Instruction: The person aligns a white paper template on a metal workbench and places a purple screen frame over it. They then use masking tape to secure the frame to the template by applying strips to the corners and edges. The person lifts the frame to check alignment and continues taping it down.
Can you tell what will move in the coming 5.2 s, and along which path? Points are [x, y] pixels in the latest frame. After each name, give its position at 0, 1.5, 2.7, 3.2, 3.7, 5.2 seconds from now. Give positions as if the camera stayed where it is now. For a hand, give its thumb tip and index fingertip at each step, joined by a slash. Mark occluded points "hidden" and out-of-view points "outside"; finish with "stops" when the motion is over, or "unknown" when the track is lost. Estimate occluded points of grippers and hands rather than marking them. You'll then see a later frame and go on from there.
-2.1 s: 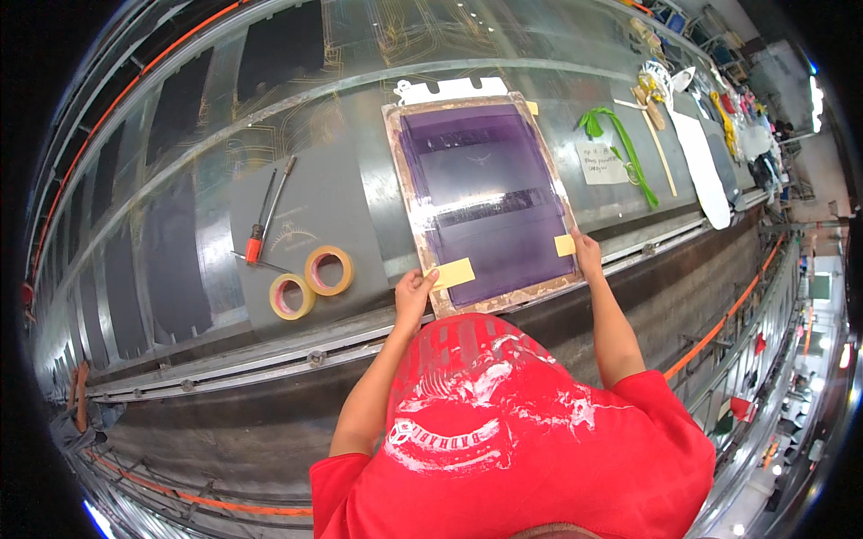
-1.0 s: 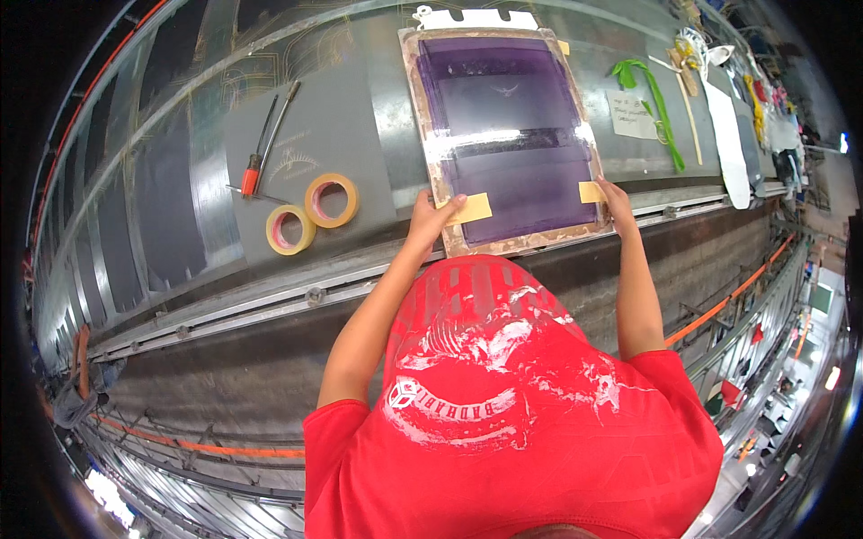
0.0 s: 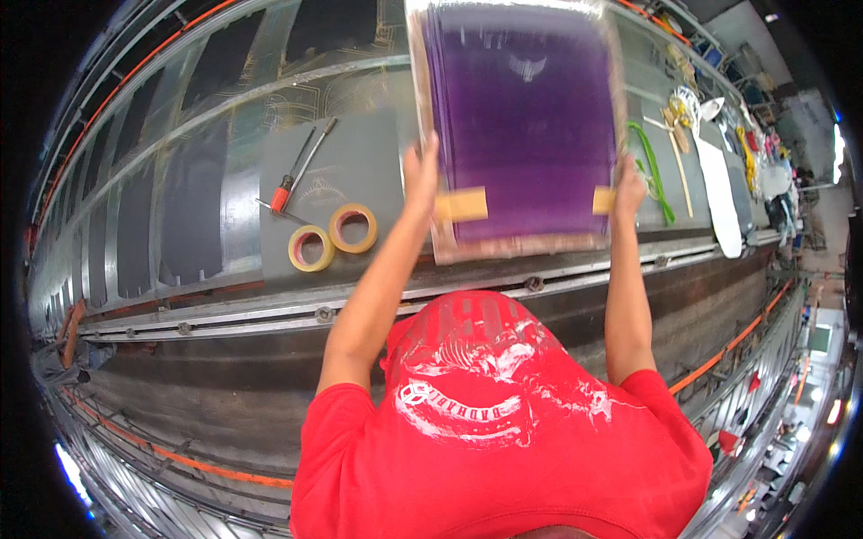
purple screen printing frame: [520, 121] outside hidden outside [423, 95] [614, 258]
left hand: [437, 135]/[432, 140] [218, 92]/[221, 61] unknown

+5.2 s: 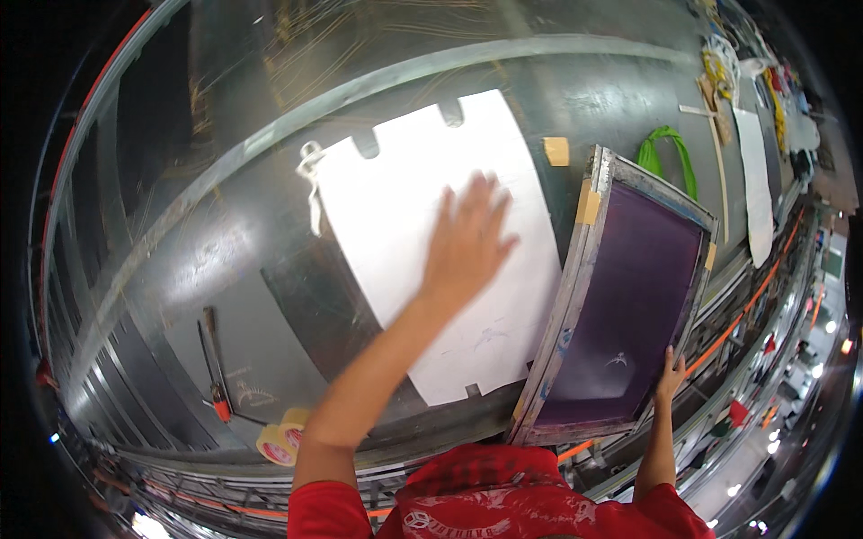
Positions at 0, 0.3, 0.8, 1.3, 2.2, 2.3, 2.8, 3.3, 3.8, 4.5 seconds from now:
purple screen printing frame: [623, 299] [613, 310] [614, 298] [652, 310] [656, 298] [671, 307] [672, 441] [673, 432] [694, 411] [716, 328]
left hand: [513, 243]/[503, 202] [509, 170]/[493, 114] [502, 166]/[484, 112] [307, 175]/[290, 161] [452, 252]/[443, 207] [501, 300]/[499, 259] [559, 331]/[560, 285] [543, 333]/[533, 284] [547, 321]/[538, 284] [635, 442]/[649, 405]
right hand: [671, 347]/[675, 350] [661, 354]/[659, 354] [657, 349]/[658, 349] [675, 344]/[675, 341] [674, 340]/[671, 332] [677, 345]/[672, 335] [633, 442]/[629, 432] [636, 444]/[631, 435] [670, 400]/[665, 389] [740, 328]/[734, 312]

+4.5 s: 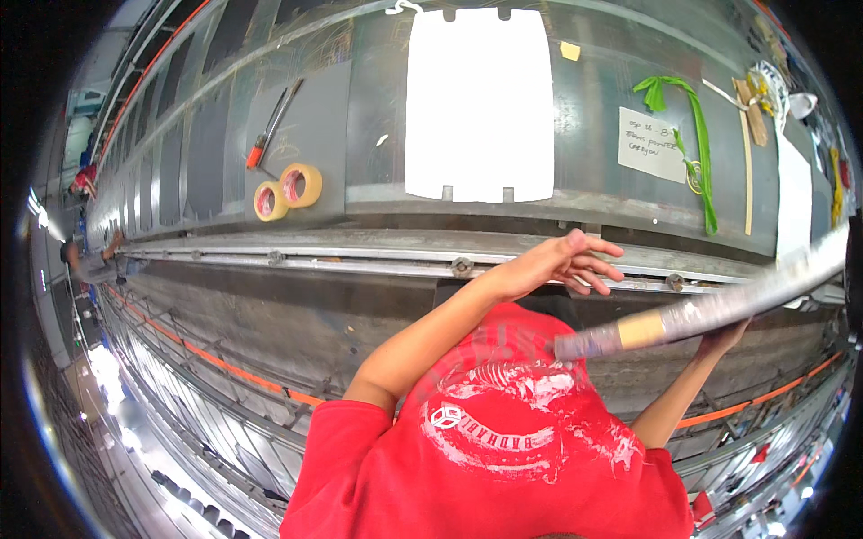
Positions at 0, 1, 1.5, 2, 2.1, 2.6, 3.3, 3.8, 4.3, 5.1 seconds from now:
purple screen printing frame: [721, 307] [483, 117] [479, 131] [479, 133] [478, 133] [477, 137] [478, 137] [478, 149] [489, 131] [491, 125]
left hand: [579, 228]/[612, 247] [409, 196]/[387, 169] [408, 179]/[385, 148] [405, 183]/[384, 150] [404, 183]/[385, 150] [403, 183]/[385, 150] [403, 183]/[385, 150] [399, 168]/[387, 147] [378, 203]/[374, 195] [347, 169]/[338, 163]
right hand: [748, 314]/[744, 297] [566, 154]/[589, 140] [565, 170]/[587, 147] [567, 173]/[588, 150] [567, 173]/[587, 150] [567, 175]/[588, 150] [568, 174]/[588, 151] [570, 157]/[588, 142] [579, 155]/[592, 148] [580, 159]/[593, 151]

